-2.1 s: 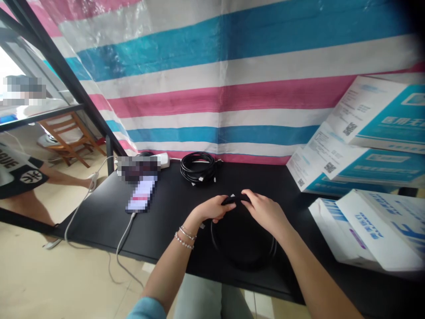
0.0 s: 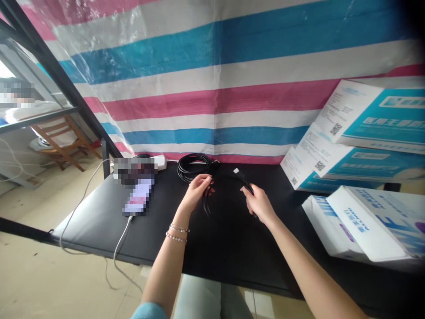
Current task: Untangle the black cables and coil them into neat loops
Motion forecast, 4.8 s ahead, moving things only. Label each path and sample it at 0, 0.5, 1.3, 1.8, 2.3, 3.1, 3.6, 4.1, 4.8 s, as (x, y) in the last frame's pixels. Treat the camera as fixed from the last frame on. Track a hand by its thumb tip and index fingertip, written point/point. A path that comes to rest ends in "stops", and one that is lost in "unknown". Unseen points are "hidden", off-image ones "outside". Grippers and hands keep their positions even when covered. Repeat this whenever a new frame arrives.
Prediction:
black cable: (229, 199) (195, 159) (194, 165) (230, 172) (255, 171) (257, 170) stops
bundle of coiled black cables: (196, 167) (196, 167) (194, 170) (231, 177) (258, 178) stops
left hand: (210, 178)/(211, 177) (192, 180)/(185, 172) (181, 181)/(174, 174) (183, 182)/(178, 176) (190, 184)/(190, 179) (209, 189)/(213, 189) stops
right hand: (243, 188)/(242, 191) (205, 159)/(205, 154) (188, 188)/(192, 179) (218, 190)/(223, 187) (239, 184)/(245, 184) (241, 184)/(244, 179) (242, 185)/(244, 179) (244, 181)/(244, 178) (251, 180)/(249, 180)

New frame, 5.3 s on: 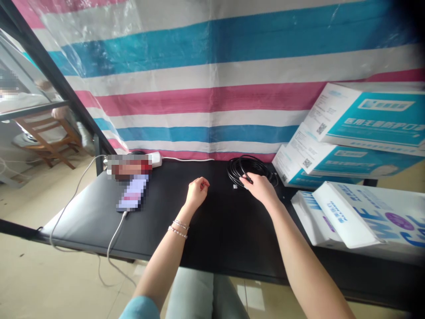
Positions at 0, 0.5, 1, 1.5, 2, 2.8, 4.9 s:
black cable: (252, 169) (263, 164) (253, 169) (287, 157) (252, 156) (211, 172) (223, 165)
left hand: (205, 186)/(209, 187) (206, 187)/(210, 187) (206, 187)/(210, 188) (206, 187)/(210, 188) (206, 186)/(210, 186) (198, 180)/(199, 172) (200, 177)/(204, 175)
right hand: (242, 178)/(243, 181) (242, 174)/(244, 174) (245, 177)/(247, 177) (260, 167)/(261, 168) (241, 181)/(240, 182) (233, 179)/(234, 183) (237, 172)/(237, 175)

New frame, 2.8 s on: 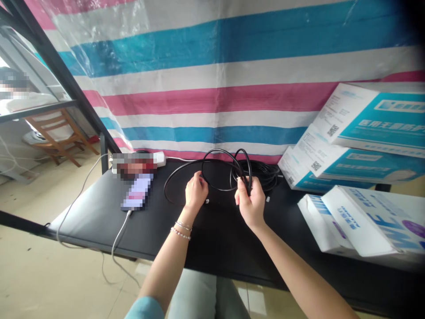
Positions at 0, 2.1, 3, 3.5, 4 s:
black cable: (216, 173) (228, 166) (228, 170) (225, 172) (226, 175)
left hand: (202, 181)/(203, 173) (205, 177)/(209, 176) (204, 183)/(210, 178) (206, 190)/(215, 183) (217, 194)/(220, 194)
right hand: (239, 180)/(241, 185) (244, 174)/(243, 176) (236, 179)/(237, 171) (217, 197)/(215, 187) (217, 198)/(216, 193)

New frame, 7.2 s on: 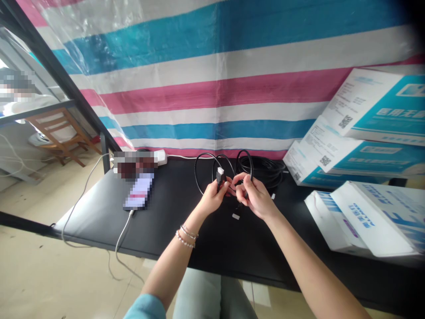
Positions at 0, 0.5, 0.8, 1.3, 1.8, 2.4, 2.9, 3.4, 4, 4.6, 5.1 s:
black cable: (224, 172) (224, 172) (216, 171) (213, 168) (215, 173) (217, 175) (209, 166) (226, 169) (226, 177) stops
left hand: (230, 182)/(233, 183) (227, 180)/(230, 183) (222, 177)/(225, 179) (220, 177)/(224, 179) (228, 183)/(228, 182) (234, 189)/(238, 182) (200, 169)/(191, 180) (212, 173)/(204, 181) (207, 172)/(204, 177) (208, 178)/(206, 177) (208, 177)/(207, 177)
right hand: (245, 174)/(234, 184) (236, 179)/(235, 174) (230, 182)/(228, 179) (230, 182)/(226, 178) (230, 183)/(227, 179) (234, 181)/(226, 170) (238, 175)/(241, 178) (247, 173)/(248, 178) (241, 177)/(248, 193) (241, 179)/(245, 193) (242, 179)/(239, 179)

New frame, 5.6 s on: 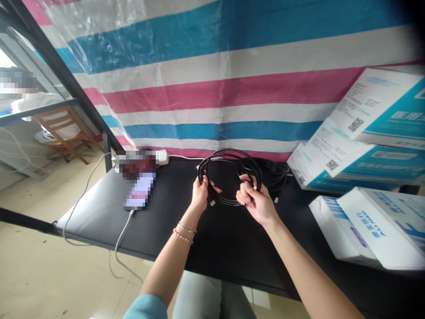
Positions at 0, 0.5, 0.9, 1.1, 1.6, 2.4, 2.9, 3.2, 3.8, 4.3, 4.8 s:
left hand: (208, 172)/(208, 174) (216, 180)/(210, 176) (213, 179)/(211, 176) (213, 178)/(211, 173) (213, 176)/(212, 174) (213, 180)/(213, 174) (214, 177)/(212, 176) (213, 174)/(212, 176) (211, 174)/(210, 179) stops
right hand: (246, 184)/(241, 178) (243, 187)/(238, 183) (243, 185)/(239, 184) (241, 185)/(238, 189) (240, 185)/(237, 191) (236, 187)/(234, 193) stops

